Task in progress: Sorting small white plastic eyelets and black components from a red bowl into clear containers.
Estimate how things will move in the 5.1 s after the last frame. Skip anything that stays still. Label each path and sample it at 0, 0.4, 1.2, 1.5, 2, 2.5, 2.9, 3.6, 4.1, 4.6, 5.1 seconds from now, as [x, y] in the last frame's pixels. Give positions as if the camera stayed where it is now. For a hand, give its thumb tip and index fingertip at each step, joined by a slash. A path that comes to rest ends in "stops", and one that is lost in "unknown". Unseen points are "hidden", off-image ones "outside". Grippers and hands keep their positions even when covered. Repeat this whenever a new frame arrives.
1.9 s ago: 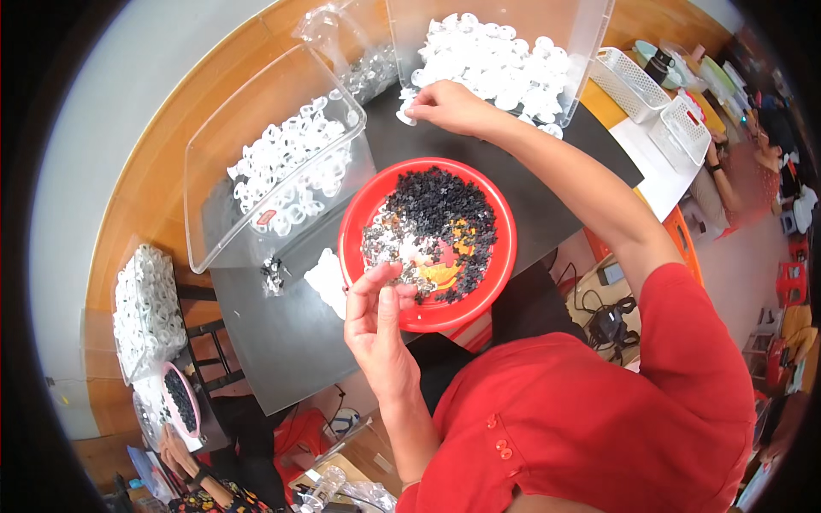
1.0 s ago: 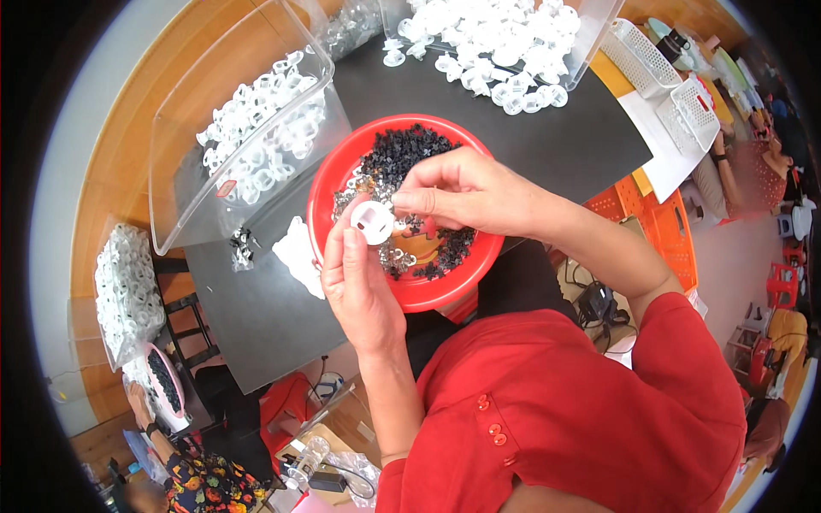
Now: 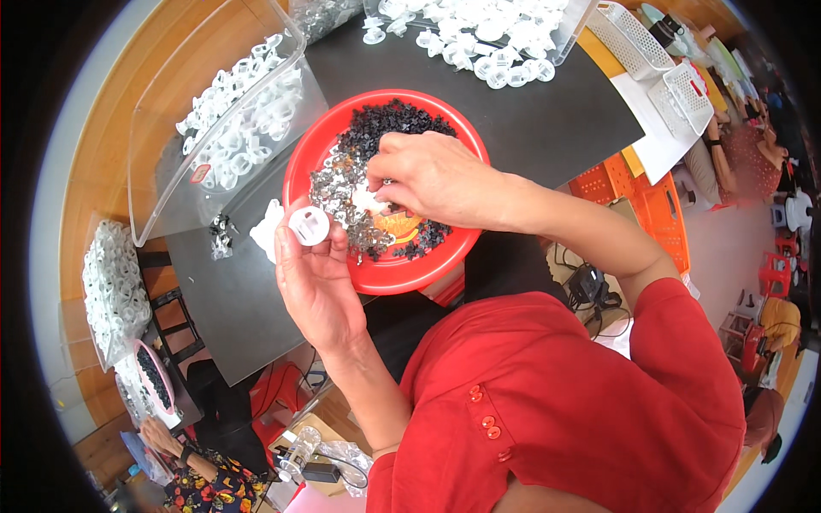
white round plastic eyelet: [309, 226] [328, 243] [357, 244] [365, 226] [370, 209] [370, 210] [361, 207] [331, 215] [332, 230] [354, 233] [357, 240]
small metal clip: hidden hidden [385, 218] [382, 194] [375, 208] [372, 208] [364, 207] hidden hidden hidden hidden
left hand: [277, 233]/[298, 201] [301, 227]/[328, 213] [372, 219]/[376, 226] [336, 219]/[362, 176] [348, 217]/[350, 187] [340, 218]/[346, 190] [353, 213]/[344, 182] [325, 221]/[316, 189] [343, 221]/[339, 207] [365, 215]/[368, 203] [364, 230]/[373, 218]
right hand: [386, 193]/[385, 184] [370, 188]/[369, 186] [401, 214]/[402, 198] [402, 197]/[405, 188] [395, 214]/[396, 203] [396, 198]/[388, 184] [380, 195]/[374, 196] [388, 182]/[389, 178] [394, 208]/[395, 198] [395, 230]/[389, 211] [398, 215]/[393, 209]

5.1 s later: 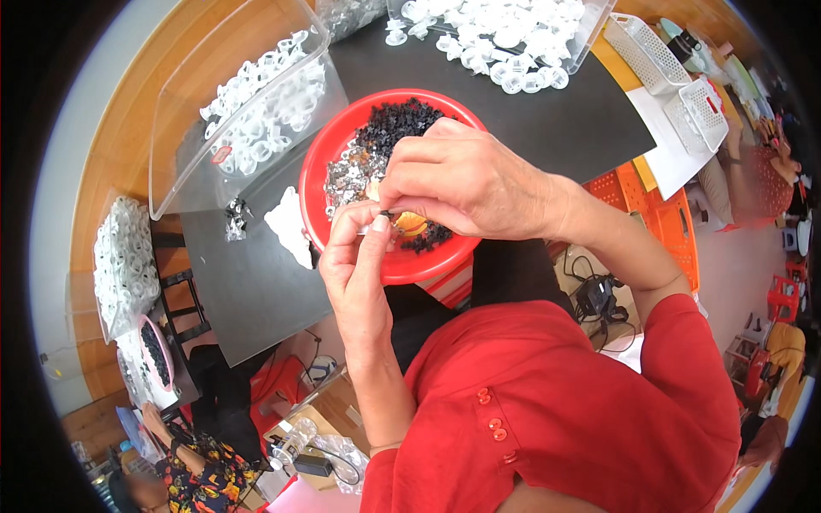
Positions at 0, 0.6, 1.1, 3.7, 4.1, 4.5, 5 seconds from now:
white round plastic eyelet: [366, 228] [386, 213] [385, 212] hidden hidden hidden hidden
white round plastic eyelet: hidden hidden hidden hidden hidden [449, 54] [396, 138]
left hand: [374, 219]/[383, 209] [372, 216]/[377, 179] [375, 222]/[380, 182] [320, 239]/[320, 216] [320, 241]/[320, 219] [322, 240]/[321, 218] [359, 224]/[346, 192]
right hand: [406, 205]/[402, 199] [411, 207]/[413, 193] [403, 217]/[408, 203] [438, 105]/[436, 102] [463, 41]/[461, 37] [449, 51]/[455, 44] [397, 128]/[391, 128]

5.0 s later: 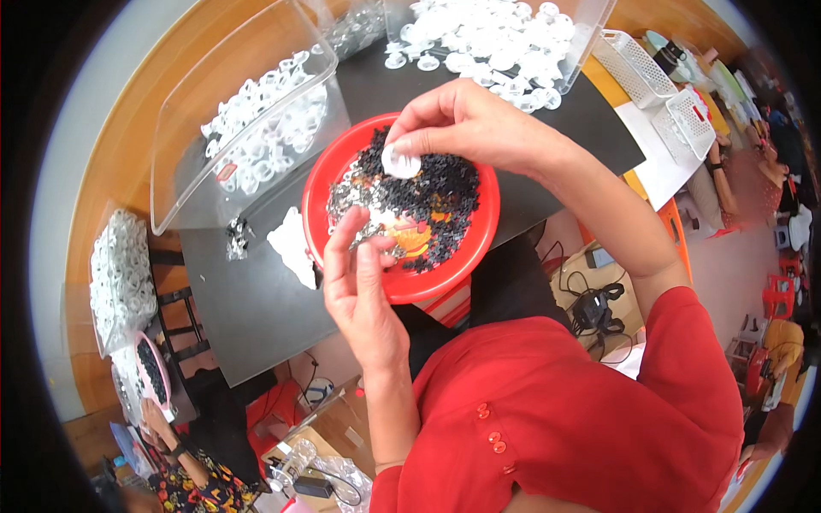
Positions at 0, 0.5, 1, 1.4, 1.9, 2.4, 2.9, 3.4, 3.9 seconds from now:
white round plastic eyelet: [400, 160] [351, 234] [316, 259] [314, 267] [327, 265] [336, 267] [342, 269] [360, 260] [346, 272]
left hand: [365, 243]/[351, 212] [361, 244]/[333, 217] [307, 272]/[297, 242] [282, 274]/[305, 238] [296, 269]/[316, 234] [313, 255]/[330, 240] [322, 258]/[336, 247] [343, 248]/[341, 231] [350, 253]/[349, 243]
right hand: [401, 150]/[395, 150] [352, 222]/[353, 221] [353, 238]/[371, 258] [376, 179]/[376, 175] [359, 190]/[360, 183] [352, 174]/[348, 168] [342, 182]/[338, 179] [360, 224]/[354, 225] [367, 237]/[359, 243]

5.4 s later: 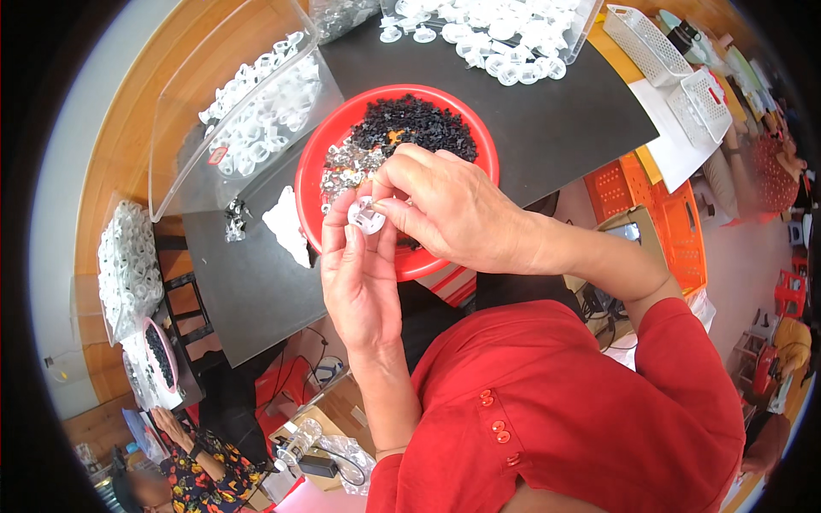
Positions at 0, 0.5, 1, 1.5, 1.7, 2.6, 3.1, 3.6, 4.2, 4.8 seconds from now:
white round plastic eyelet: [367, 215] [368, 216] [366, 223] [364, 248] [360, 257] [335, 277] [340, 240] [356, 211] [347, 212] [346, 217]
small metal clip: [369, 204] [368, 215] [366, 224] [366, 248] hidden hidden hidden hidden hidden hidden
small black component: hidden hidden hidden hidden hidden hidden hidden [375, 181] [360, 190] [359, 196]
left hand: [348, 226]/[346, 193] [349, 226]/[353, 192] [344, 229]/[354, 190] [359, 250]/[351, 215] [353, 263]/[350, 227] [329, 287]/[317, 246] [332, 239]/[331, 209] [373, 200]/[373, 191] [356, 199]/[363, 198] [360, 206]/[363, 204]
right hand: [389, 210]/[395, 197] [396, 215]/[390, 206] [387, 216]/[391, 213] [384, 241]/[382, 240] [388, 257]/[387, 252] [410, 142]/[413, 138] [413, 203]/[421, 193] [384, 170]/[383, 180] [386, 173]/[379, 170] [379, 204]/[384, 192]

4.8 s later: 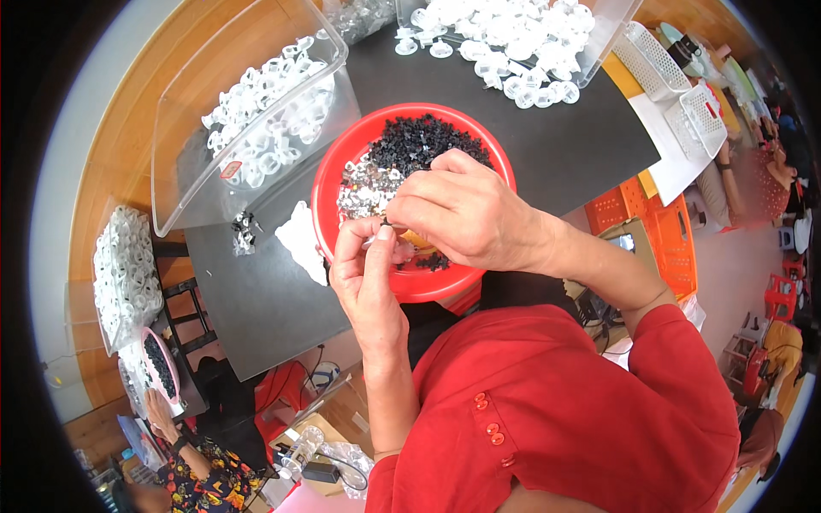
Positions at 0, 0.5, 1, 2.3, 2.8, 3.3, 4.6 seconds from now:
white round plastic eyelet: [369, 240] [389, 225] [394, 220] [396, 230] hidden hidden hidden
white round plastic eyelet: [440, 49] [440, 49] [440, 49] [440, 49] [440, 49] [423, 59] [380, 266]
small black component: [385, 221] [399, 211] [398, 219] hidden hidden hidden hidden
left hand: [383, 229]/[387, 227] [367, 225]/[381, 194] [380, 234]/[382, 195] [397, 242]/[384, 212] [170, 167]/[255, 103] [370, 259]/[390, 233] [380, 280]/[360, 246]
right hand: [406, 229]/[412, 219] [419, 217]/[426, 209] [425, 224]/[424, 217] [423, 239]/[422, 231] [456, 50]/[451, 42] [432, 58]/[427, 51] [400, 252]/[395, 261]

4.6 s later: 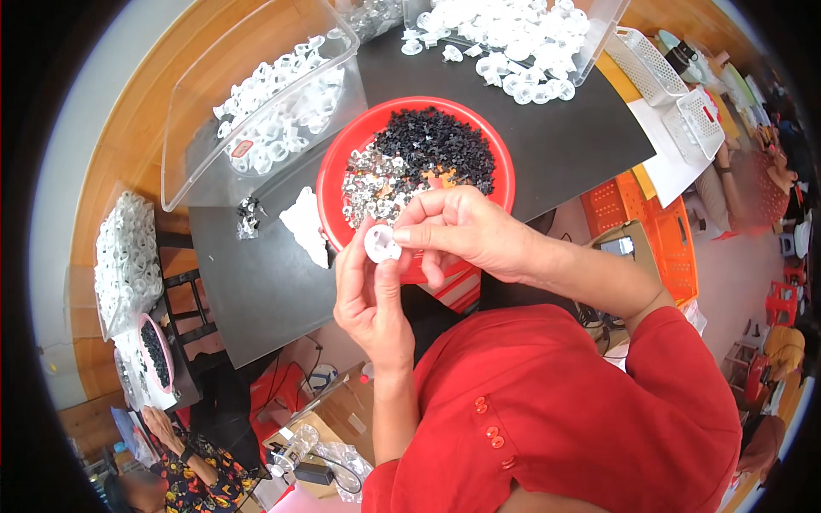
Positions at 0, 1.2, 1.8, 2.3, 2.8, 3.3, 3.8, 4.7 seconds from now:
white round plastic eyelet: [382, 244] [358, 243] [365, 236] [373, 239] [396, 212] [406, 201] [406, 197] [377, 210]
left hand: [382, 256]/[363, 223] [362, 231]/[367, 220] [376, 217]/[368, 207] [378, 219]/[384, 218] [368, 220]/[380, 189] [378, 211]/[386, 183] [380, 208]/[382, 175] [361, 218]/[355, 183]
right hand: [402, 227]/[397, 238] [394, 156]/[398, 156] [405, 209]/[416, 213] [403, 205]/[404, 203] [417, 197]/[425, 188] [426, 215]/[417, 208] [414, 192]/[407, 194] [401, 203]/[398, 206]

